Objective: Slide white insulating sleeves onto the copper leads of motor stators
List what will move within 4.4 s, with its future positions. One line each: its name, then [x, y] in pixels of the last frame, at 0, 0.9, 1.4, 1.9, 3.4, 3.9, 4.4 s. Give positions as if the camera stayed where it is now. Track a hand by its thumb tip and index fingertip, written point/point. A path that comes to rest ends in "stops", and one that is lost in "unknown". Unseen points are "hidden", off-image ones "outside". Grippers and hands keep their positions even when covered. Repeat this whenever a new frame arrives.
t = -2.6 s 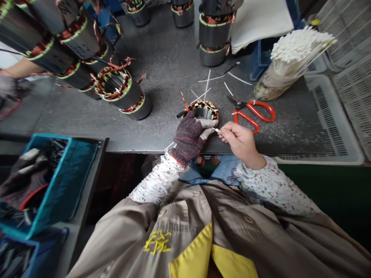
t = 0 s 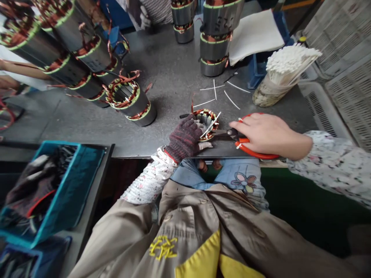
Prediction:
copper-wound motor stator: [204, 125] [172, 111] [115, 80] [105, 80] [105, 80] [85, 89] [61, 99]
red-handled scissors: [243, 142] [247, 121] [261, 117] stops
short stack of stators: [131, 102] [131, 102] [131, 102] [131, 102] [131, 102] [116, 112] [104, 120]
left hand: [211, 147]/[206, 131] [170, 102]/[178, 103] [130, 99]/[114, 93] [183, 128]/[177, 105] [179, 107]/[171, 97] unknown
right hand: [236, 137]/[231, 127] [241, 126]/[245, 103] [188, 147]/[182, 138] [211, 123]/[208, 113] [183, 98]/[185, 101] [209, 102]/[208, 113] [204, 104]/[201, 117]

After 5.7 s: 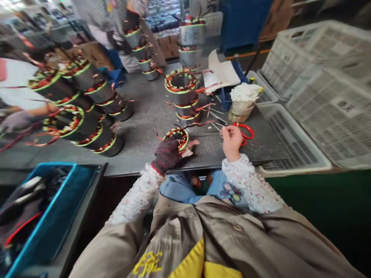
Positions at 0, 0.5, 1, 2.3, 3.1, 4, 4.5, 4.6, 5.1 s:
white insulating sleeve: hidden hidden hidden [190, 148] [184, 144] [182, 134] [186, 129] stops
right hand: [223, 123]/[225, 128] [253, 103]/[253, 100] unknown

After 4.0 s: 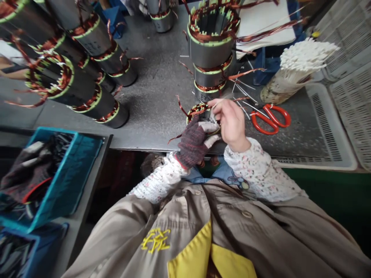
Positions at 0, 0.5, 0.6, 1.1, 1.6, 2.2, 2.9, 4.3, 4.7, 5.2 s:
copper-wound motor stator: [202, 118] [203, 119] [205, 119] [206, 120] [204, 120] [204, 119] [204, 118] [215, 122] [215, 122] [208, 121]
white insulating sleeve: [212, 113] [212, 105] [214, 103] [209, 98] stops
white insulating sleeve: hidden hidden hidden [308, 76] [245, 114] [219, 132] [213, 129] [229, 99] [219, 94] [219, 94]
left hand: [217, 134]/[214, 128] [201, 132]/[195, 129] [199, 131]/[195, 131] [200, 138]/[200, 133] [215, 135]/[209, 128] [211, 130]/[211, 111] [211, 131]/[218, 127] [205, 134]/[204, 131] [208, 138]/[207, 137] [218, 136]/[213, 133]
right hand: [220, 103]/[211, 114] [204, 134]/[206, 132] [204, 136]/[206, 133] [305, 66]/[312, 74] [248, 139]/[241, 142] [220, 134]/[218, 138] [214, 134]/[220, 144] [219, 141]/[211, 135] [307, 75]/[311, 79] [300, 78]/[309, 76]

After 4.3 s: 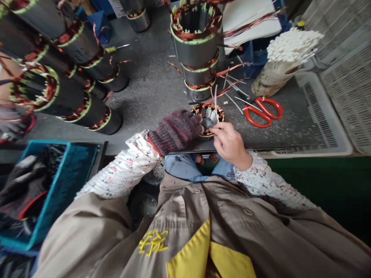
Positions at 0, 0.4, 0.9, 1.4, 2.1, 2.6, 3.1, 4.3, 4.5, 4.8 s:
copper-wound motor stator: [207, 120] [202, 123] [196, 122] [201, 120] [200, 119] [201, 119] [201, 119] [202, 123] stops
red-handled scissors: [258, 109] [258, 109] [258, 109] [258, 109] [258, 109] [258, 109] [258, 109] [258, 109] [250, 110] [253, 113]
white insulating sleeve: [216, 97] [205, 94] [205, 94] [205, 94] [205, 94] [205, 94] [205, 94] hidden hidden hidden
white insulating sleeve: hidden [294, 69] [292, 69] [220, 137] [221, 142] [215, 139] [210, 134] [207, 101] [207, 113] [207, 113]
left hand: [199, 133]/[198, 131] [202, 137]/[201, 137] [211, 134]/[206, 132] [208, 137]/[208, 119] [207, 136]/[208, 118] [209, 136]/[209, 117] [207, 131]/[210, 127] [213, 139]/[207, 136] [211, 139]/[206, 130] [212, 140]/[207, 123]
right hand: [213, 140]/[204, 134] [292, 67]/[296, 71] [286, 71]/[294, 68] [235, 155]/[231, 160] [236, 154]/[231, 159] [224, 144]/[219, 150] [215, 133]/[215, 141] [220, 101]/[217, 115] [248, 114]/[246, 110] [256, 117]/[252, 102]

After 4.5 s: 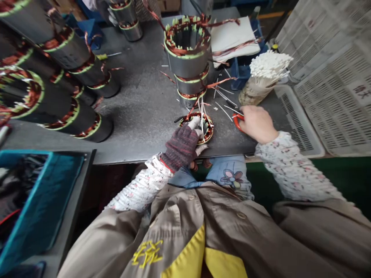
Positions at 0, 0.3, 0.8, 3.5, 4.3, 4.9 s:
copper-wound motor stator: [197, 130] [196, 129] [195, 130] [133, 114] stops
copper-wound motor stator: [188, 46] [188, 46] [188, 46] hidden [191, 126] [191, 127]
red-handled scissors: [239, 117] [242, 120] [231, 130] [240, 116] stops
white insulating sleeve: hidden hidden hidden hidden [211, 101] [210, 145]
right hand: [238, 121]/[236, 117] [245, 123]/[241, 110] [225, 125]/[221, 117] unknown

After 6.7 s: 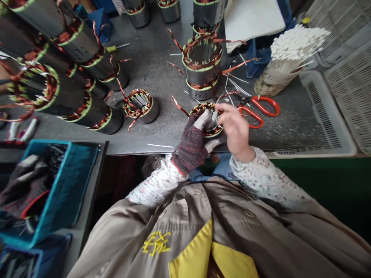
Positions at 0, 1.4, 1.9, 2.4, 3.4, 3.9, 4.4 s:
white insulating sleeve: [217, 110] [216, 94] [214, 95] [210, 98] [216, 99] [212, 104] [212, 104]
left hand: [218, 138]/[211, 113] [216, 135]/[208, 116] [215, 135]/[208, 116] [214, 135]/[208, 115] [208, 133]/[206, 127] [197, 129]/[199, 130] [211, 135]/[206, 130]
right hand: [216, 116]/[211, 122] [212, 135]/[219, 125] [216, 131]/[221, 124] [210, 135]/[220, 122] [208, 135]/[209, 128] [215, 127]/[217, 127] [309, 60]/[309, 66]

